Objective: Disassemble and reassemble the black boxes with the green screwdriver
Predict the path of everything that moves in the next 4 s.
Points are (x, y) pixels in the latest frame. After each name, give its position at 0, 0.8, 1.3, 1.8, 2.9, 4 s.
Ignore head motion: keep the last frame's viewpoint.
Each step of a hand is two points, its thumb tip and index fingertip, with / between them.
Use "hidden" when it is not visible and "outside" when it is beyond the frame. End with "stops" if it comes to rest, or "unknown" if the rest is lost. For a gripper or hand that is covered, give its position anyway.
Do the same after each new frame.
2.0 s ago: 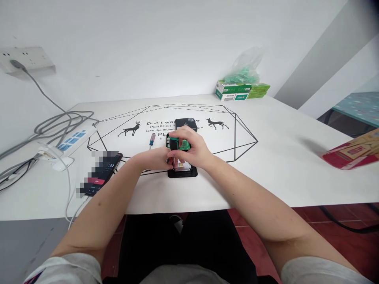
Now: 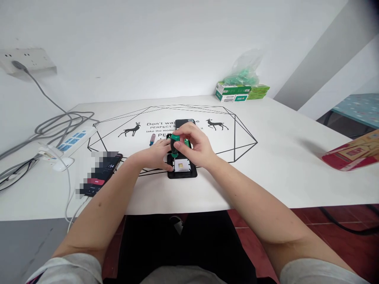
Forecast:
left hand: (173, 170)/(179, 147) (169, 168)/(170, 145) (167, 166)/(167, 146) unknown
right hand: (176, 143)/(173, 137) (176, 143)/(172, 135) (175, 142)/(180, 136) (177, 142)/(169, 137) (177, 141)/(172, 135) (170, 147)/(177, 134)

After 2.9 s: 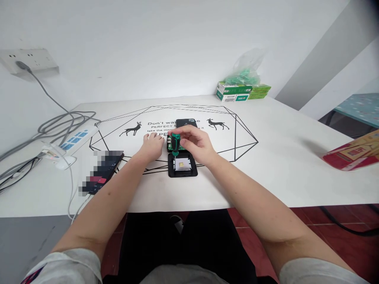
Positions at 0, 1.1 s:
right hand: (178, 140)/(173, 134) (170, 146)/(177, 133)

